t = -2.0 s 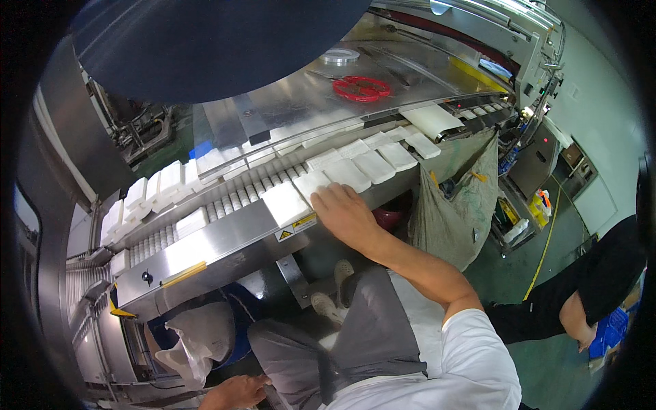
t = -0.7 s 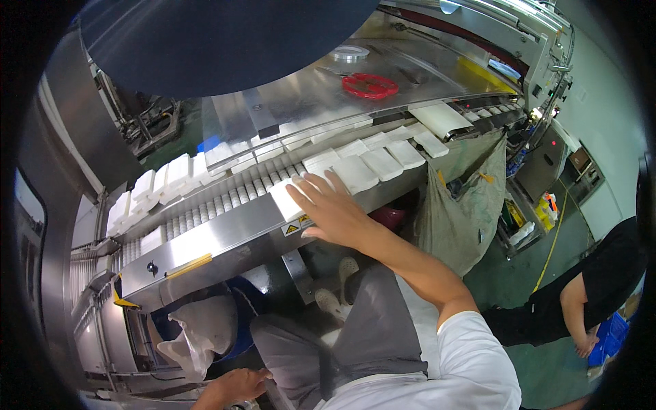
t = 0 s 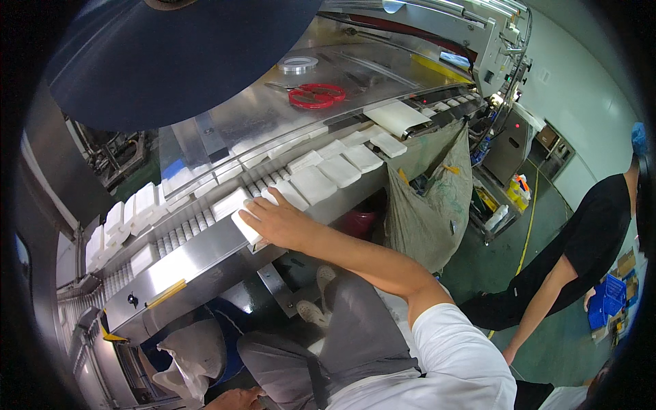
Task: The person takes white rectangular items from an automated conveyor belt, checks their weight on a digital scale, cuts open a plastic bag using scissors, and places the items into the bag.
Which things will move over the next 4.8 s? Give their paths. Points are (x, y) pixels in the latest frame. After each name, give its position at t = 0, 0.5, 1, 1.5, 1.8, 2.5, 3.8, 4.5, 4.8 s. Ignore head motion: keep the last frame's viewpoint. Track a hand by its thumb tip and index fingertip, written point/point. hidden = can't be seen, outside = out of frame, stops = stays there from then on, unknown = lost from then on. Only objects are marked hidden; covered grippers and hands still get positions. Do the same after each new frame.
white folded wipe stack: hidden hidden hidden hidden hidden hidden (183, 200) (227, 341) (221, 376)
left hand: (259, 404)/(260, 389) (264, 406)/(259, 394) (264, 407)/(260, 390) (264, 407)/(261, 390) (263, 406)/(260, 388) (273, 404)/(275, 396) outside/(286, 397) (220, 377)/(204, 346) (218, 385)/(206, 378)
right hand: (260, 239)/(244, 212) (285, 237)/(270, 193) (287, 220)/(276, 202) (325, 198)/(314, 180) (329, 199)/(317, 184) (217, 248)/(201, 217) (196, 210)/(176, 196) (230, 323)/(219, 320) (231, 369)/(221, 357)

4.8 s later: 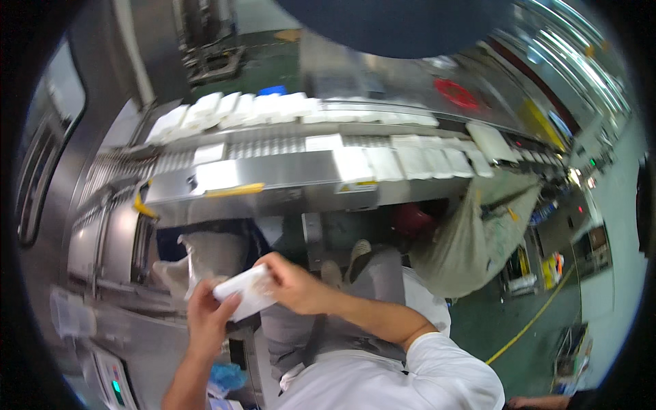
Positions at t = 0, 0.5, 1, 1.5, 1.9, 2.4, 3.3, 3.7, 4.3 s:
white folded wipe stack: (246, 292) (110, 352) (95, 386) (95, 387) (95, 387) (85, 344) (302, 173) (308, 167) (307, 169)
left hand: (238, 299)/(228, 288) (109, 365)/(111, 366) (90, 388)/(99, 394) unknown
right hand: (260, 289)/(255, 274) (302, 281)/(300, 285) (328, 269)/(330, 273) (329, 278)/(329, 280) (332, 285)/(330, 286) (325, 287)/(330, 294) (308, 296)/(312, 298) (303, 295)/(309, 297) (298, 297)/(306, 300)

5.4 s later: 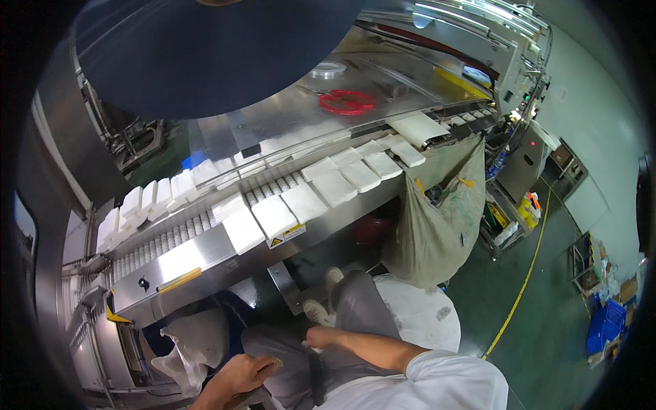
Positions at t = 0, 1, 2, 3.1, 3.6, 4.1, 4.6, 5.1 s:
left hand: (275, 370)/(276, 365) (272, 377)/(272, 369) (265, 377)/(263, 363) (259, 377)/(257, 362) (258, 377)/(257, 361) (258, 379)/(258, 364) (259, 380)/(258, 366) (264, 377)/(262, 360)
right hand: (303, 346)/(314, 347) (312, 345)/(313, 343) (350, 135)/(339, 112) (365, 132)/(355, 105) (364, 134)/(350, 104) (327, 155)/(303, 130) (327, 153)/(305, 126) (316, 155)/(306, 139)

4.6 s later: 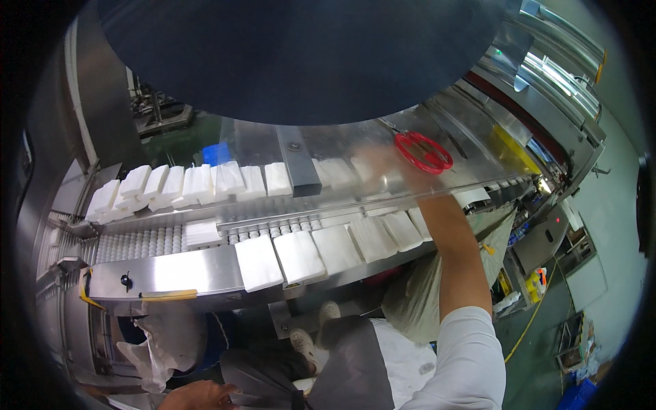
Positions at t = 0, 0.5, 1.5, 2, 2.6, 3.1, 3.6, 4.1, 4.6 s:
white folded wipe stack: (371, 172) (361, 179) (241, 389) (248, 386) (246, 386) (246, 389) (239, 386) hidden hidden
left hand: (233, 408)/(234, 393) (238, 407)/(240, 388) (242, 397)/(229, 376) (240, 390)/(233, 378) (244, 389)/(229, 370) (244, 392)/(230, 372) (235, 391)/(221, 364) unknown
right hand: (367, 189)/(350, 153) (357, 189)/(349, 168) (268, 398)/(246, 374) (264, 374)/(258, 360) (256, 383)/(261, 367) (257, 390)/(253, 372) (255, 387)/(252, 377) (288, 337)/(288, 341) (290, 338)/(299, 340)

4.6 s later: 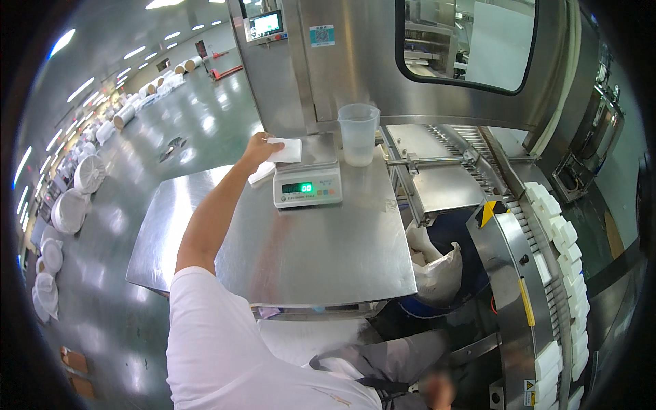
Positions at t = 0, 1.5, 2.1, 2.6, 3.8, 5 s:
white folded wipe stack: (284, 151) (367, 198) (480, 384) (472, 393) (463, 381) (458, 377)
left hand: (282, 144)/(273, 138) (364, 186)/(362, 162) (484, 378)/(499, 359) (470, 385)/(495, 371) (458, 376)/(479, 364) (455, 378)/(474, 366)
right hand: (443, 377)/(440, 383) (457, 368)/(451, 366) (477, 400)/(484, 385) (467, 404)/(482, 392) (468, 392)/(475, 391) (451, 385)/(456, 383)

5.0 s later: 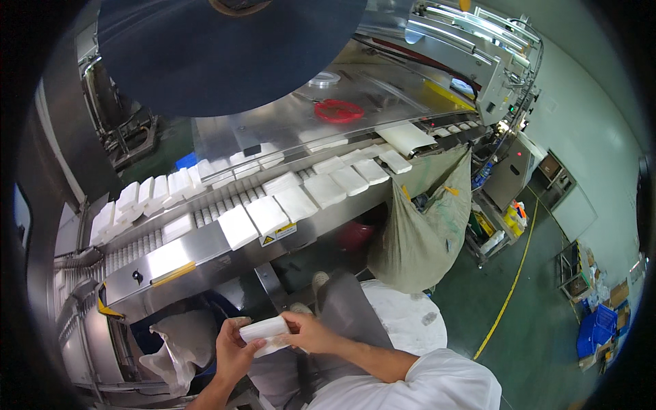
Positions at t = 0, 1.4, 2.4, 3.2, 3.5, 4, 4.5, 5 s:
right hand: (276, 341)/(275, 329) (279, 344)/(271, 332) (281, 343)/(273, 332) (281, 340)/(277, 335) (284, 345)/(276, 335) (307, 308)/(296, 304) (295, 309)/(294, 312) (296, 313)/(296, 314)

